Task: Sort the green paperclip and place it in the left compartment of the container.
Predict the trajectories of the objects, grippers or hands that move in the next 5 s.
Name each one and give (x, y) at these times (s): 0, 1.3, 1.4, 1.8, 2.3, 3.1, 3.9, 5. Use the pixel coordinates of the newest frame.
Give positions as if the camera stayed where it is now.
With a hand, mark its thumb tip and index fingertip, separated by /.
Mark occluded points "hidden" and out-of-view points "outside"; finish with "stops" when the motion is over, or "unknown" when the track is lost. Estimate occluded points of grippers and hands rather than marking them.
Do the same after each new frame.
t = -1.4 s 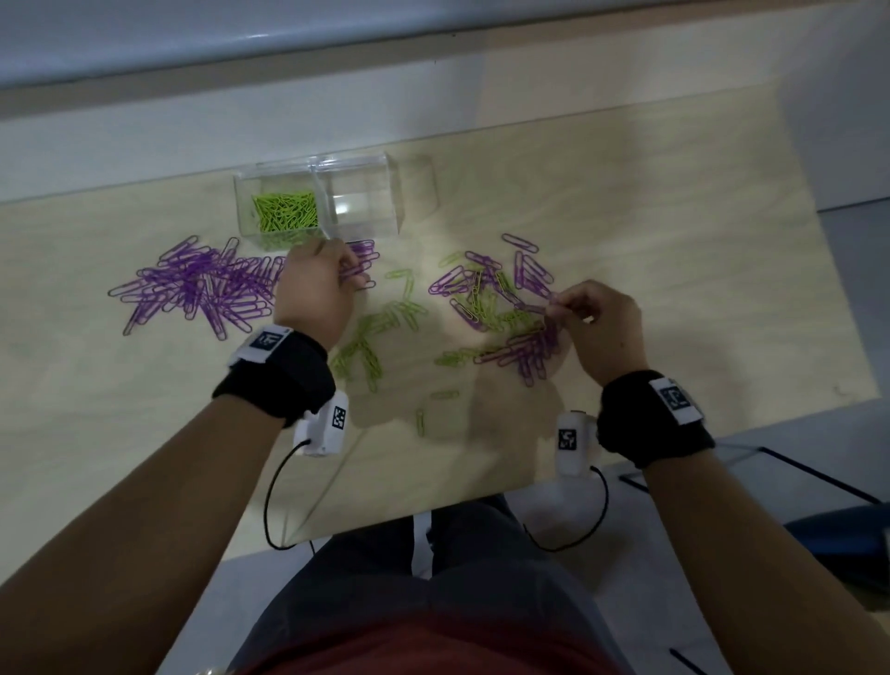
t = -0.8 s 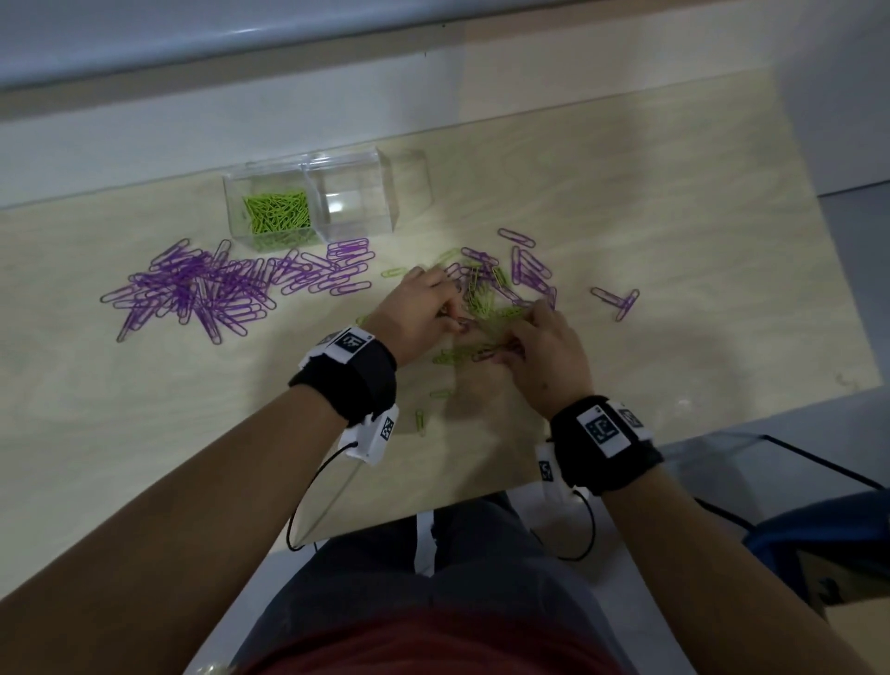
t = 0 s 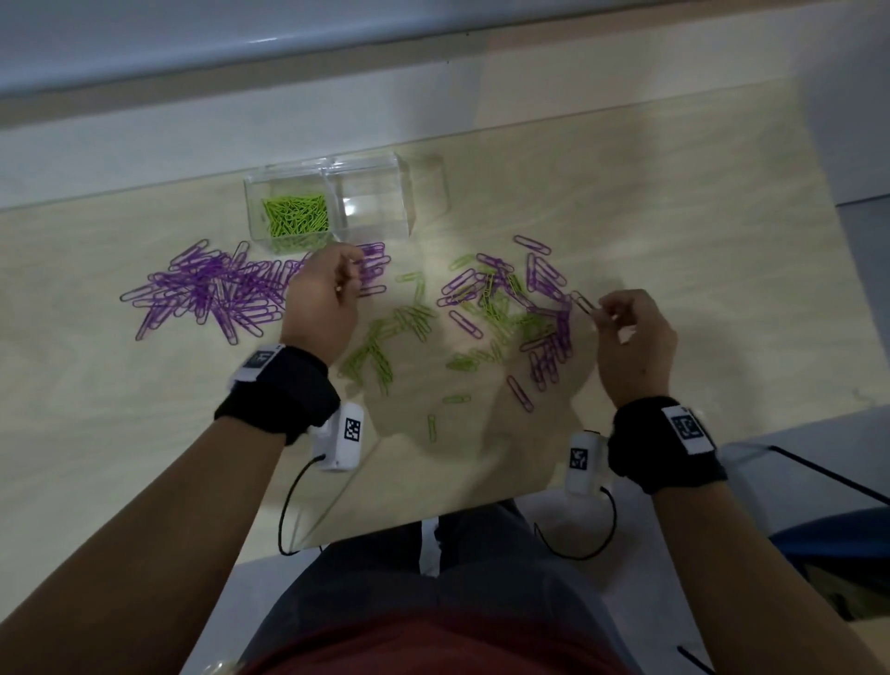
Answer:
left hand: (349, 284)/(362, 261) (439, 294)/(430, 291) (427, 282)/(420, 282) (439, 298)/(430, 282) (411, 288)/(404, 283) (490, 294)/(477, 289) (483, 266)/(481, 263) (485, 374)/(487, 354)
right hand: (597, 311)/(599, 309) (498, 330)/(499, 331) (499, 339)/(498, 343) (479, 309)/(481, 310) (472, 331)/(474, 327) (525, 304)/(515, 290) (511, 316)/(504, 311) (521, 377)/(524, 369)

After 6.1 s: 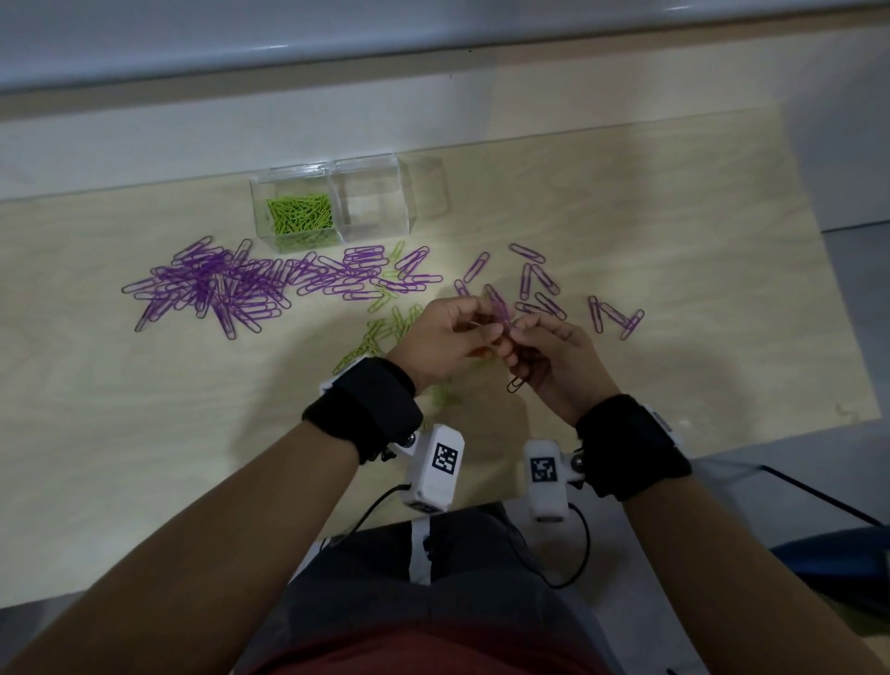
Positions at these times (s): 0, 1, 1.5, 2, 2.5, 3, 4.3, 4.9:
bunch of green paperclips: (480, 355) (523, 331) (444, 340) (451, 365) (429, 354) (431, 353) (403, 357) (415, 359)
left hand: (498, 328)/(508, 317) (501, 363)/(519, 334) (453, 394)/(467, 376) (445, 335)/(467, 299) (372, 363)/(385, 315) (382, 337)/(382, 300) (347, 337)/(355, 324) (409, 407)/(398, 335)
right hand: (511, 334)/(513, 339) (544, 358)/(552, 354) (550, 338)/(543, 327) (482, 386)/(461, 355) (462, 396)/(448, 369) (423, 288)/(412, 267) (440, 334)/(417, 329) (416, 379)/(419, 349)

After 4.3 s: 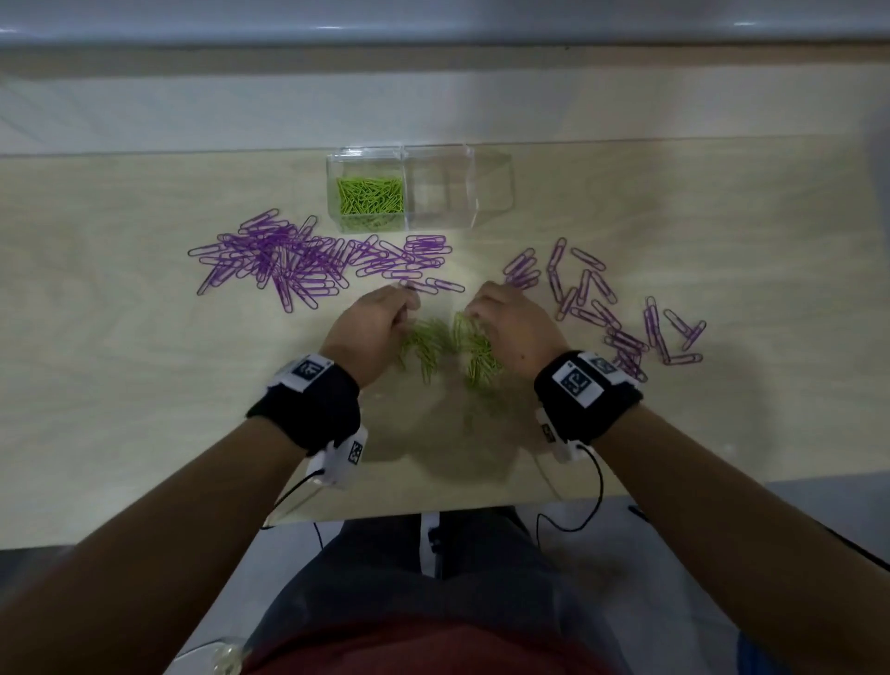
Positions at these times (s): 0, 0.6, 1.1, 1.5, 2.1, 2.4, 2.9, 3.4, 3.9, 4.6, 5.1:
bunch of green paperclips: (456, 348) (468, 351) (448, 349) (365, 275) (386, 194) (366, 195) stops
small bunch of green paperclips: hidden hidden hidden (461, 351) (461, 351) (461, 351) (451, 346) (462, 320) (352, 179) hidden hidden
few green paperclips: hidden hidden hidden hidden hidden hidden hidden (471, 358) (471, 358) (453, 347) (445, 353)
left hand: (404, 322)/(413, 310) (459, 398)/(453, 325) (417, 349)/(424, 338) (370, 281)/(370, 273) (373, 180)/(377, 186) (372, 213)/(374, 189) (434, 381)/(439, 330) (421, 356)/(418, 350) (346, 269)/(345, 283) (412, 386)/(410, 319) (423, 363)/(423, 357)
right hand: (495, 329)/(472, 322) (470, 372)/(473, 342) (472, 350)/(471, 345) (382, 207)/(383, 190) (485, 223)/(457, 215) (477, 371)/(479, 329) (457, 363)/(451, 348) (471, 316)/(465, 302) (346, 178)/(347, 162) (478, 380)/(462, 340) (463, 353)/(460, 348)

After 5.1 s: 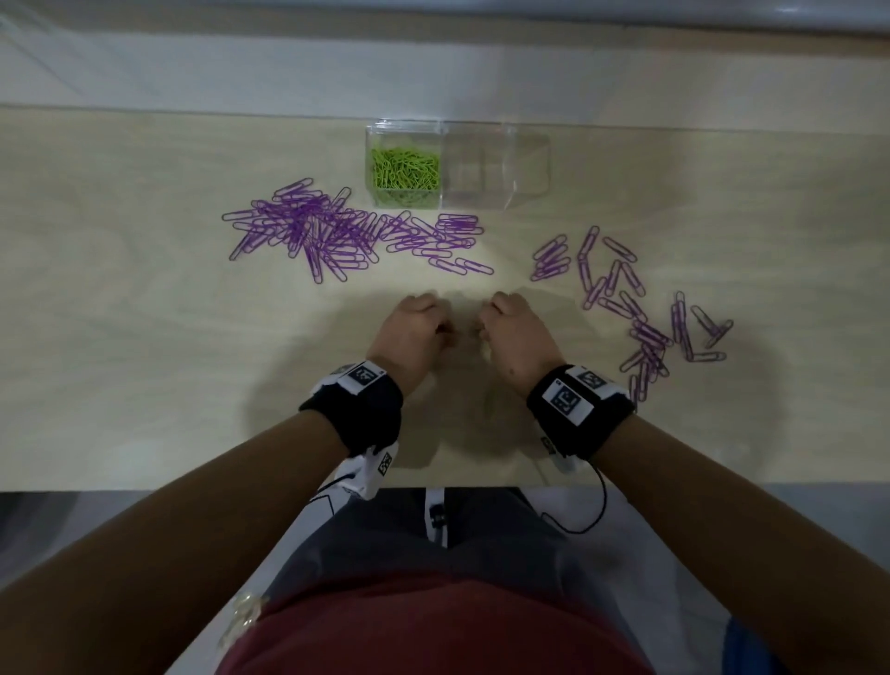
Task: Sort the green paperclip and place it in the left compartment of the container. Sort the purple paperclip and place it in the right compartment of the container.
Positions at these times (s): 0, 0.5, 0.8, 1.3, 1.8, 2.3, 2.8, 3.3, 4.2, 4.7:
few green paperclips: (470, 334) (490, 344) (490, 344) (490, 344) (486, 343) (466, 288) (443, 225) (418, 155) hidden hidden
bunch of purple paperclips: (626, 303) (626, 303) (626, 303) (626, 303) (626, 303) (626, 303) hidden hidden (660, 307) (632, 298)
left hand: (447, 342)/(446, 337) (414, 292)/(421, 293) (382, 299)/(403, 299) (425, 308)/(427, 308) (475, 344)/(473, 321) (467, 368)/(490, 364) (480, 391)/(483, 375) (381, 172)/(393, 148) (603, 313)/(635, 261) (587, 290)/(584, 283)
right hand: (486, 335)/(483, 330) (520, 299)/(514, 293) (556, 319)/(549, 318) (536, 351)/(543, 350) (500, 345)/(510, 334) (525, 327)/(528, 330) (467, 211)/(466, 218) (447, 158)/(417, 153) (644, 329)/(677, 309) (637, 315)/(628, 302)

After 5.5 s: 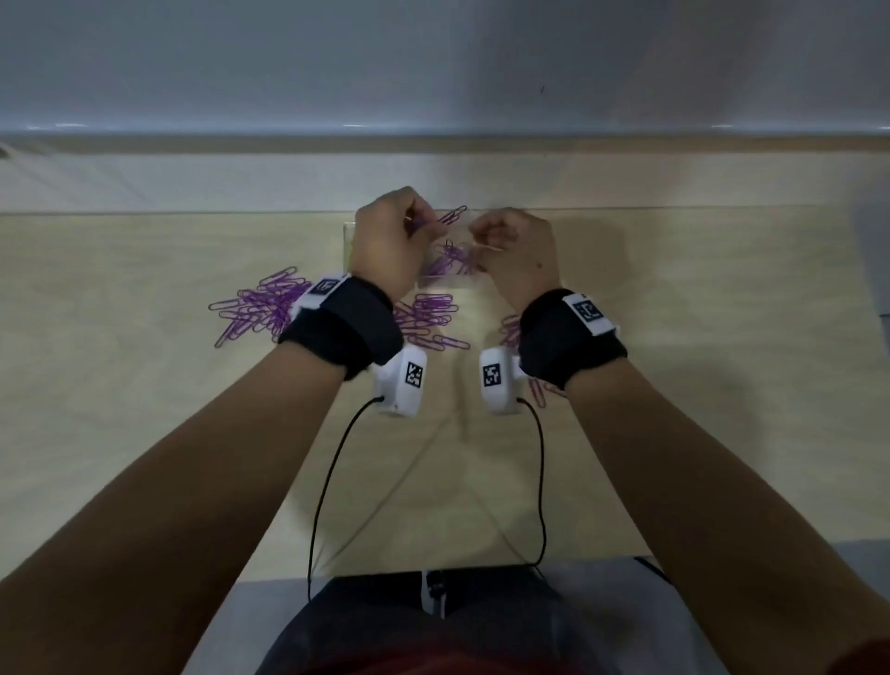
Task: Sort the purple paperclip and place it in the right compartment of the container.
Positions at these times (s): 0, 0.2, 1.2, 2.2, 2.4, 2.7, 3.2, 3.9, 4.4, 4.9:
small bunch of purple paperclips: (515, 334) (515, 334) (535, 360) (452, 257) hidden hidden hidden hidden hidden hidden
few purple paperclips: hidden hidden hidden hidden hidden (557, 364) (556, 368) (441, 314) (477, 347) (472, 348)
left hand: (440, 226)/(432, 228) (464, 254)/(456, 246) (504, 361)/(520, 349) (436, 253)/(436, 224) (440, 270)/(447, 249) (516, 417)/(543, 338) (554, 384)/(558, 360) (430, 327)/(442, 322) (471, 361)/(457, 349) (438, 318)/(433, 284)
right hand: (471, 258)/(472, 236) (557, 299)/(545, 282) (547, 382)/(537, 377) (459, 229)/(458, 228) (508, 252)/(499, 247) (629, 396)/(626, 368) (620, 427)/(612, 415) (566, 361)/(544, 339) (506, 323)/(519, 325) (494, 333)/(478, 324)

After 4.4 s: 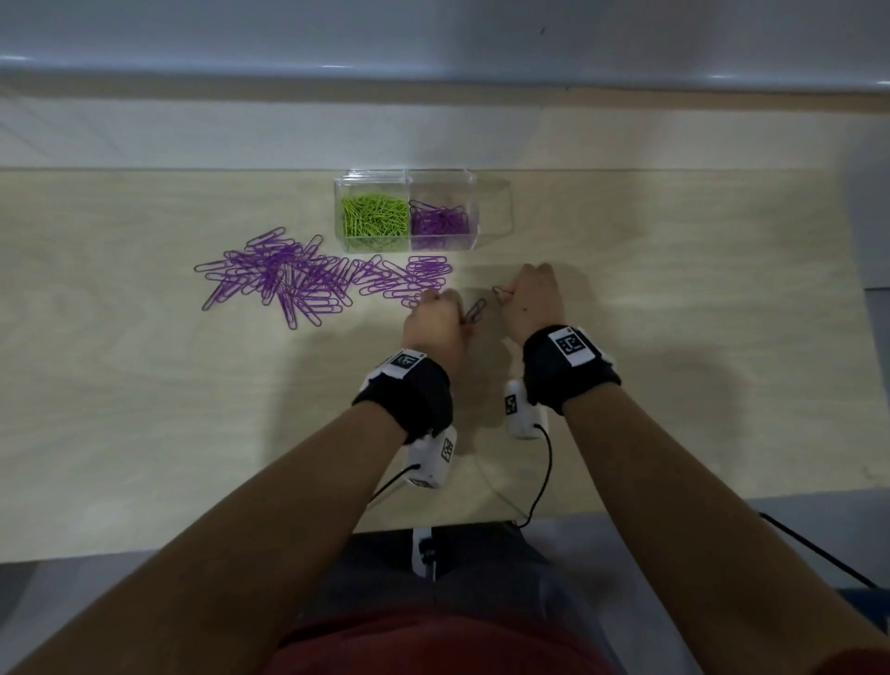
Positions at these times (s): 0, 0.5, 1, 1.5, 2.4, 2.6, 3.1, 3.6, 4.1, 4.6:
few purple paperclips: (473, 310) (468, 311) (447, 305) (437, 203) hidden hidden hidden hidden hidden hidden
large pile of purple paperclips: (280, 274) (280, 274) (280, 274) (280, 274) (310, 279) (333, 290) (381, 292) (443, 209) (453, 212) (436, 212)
loose bunch of purple paperclips: hidden hidden hidden hidden hidden hidden (407, 320) (407, 320) (407, 320) (348, 313)
left hand: (467, 324)/(453, 313) (434, 279)/(428, 245) (417, 298)/(414, 283) (406, 218)/(405, 199) (323, 321)/(277, 245) (334, 324)/(318, 278) (361, 303)/(357, 301) (428, 220)/(414, 217) (461, 195)/(436, 184) (310, 360)/(269, 276)
right hand: (501, 287)/(515, 289) (490, 295)/(475, 287) (479, 296)/(479, 291) (471, 207)/(451, 200) (357, 324)/(356, 260) (364, 320)/(362, 291) (434, 297)/(438, 297) (486, 197)/(473, 186) (453, 302)/(448, 278) (385, 334)/(385, 281)

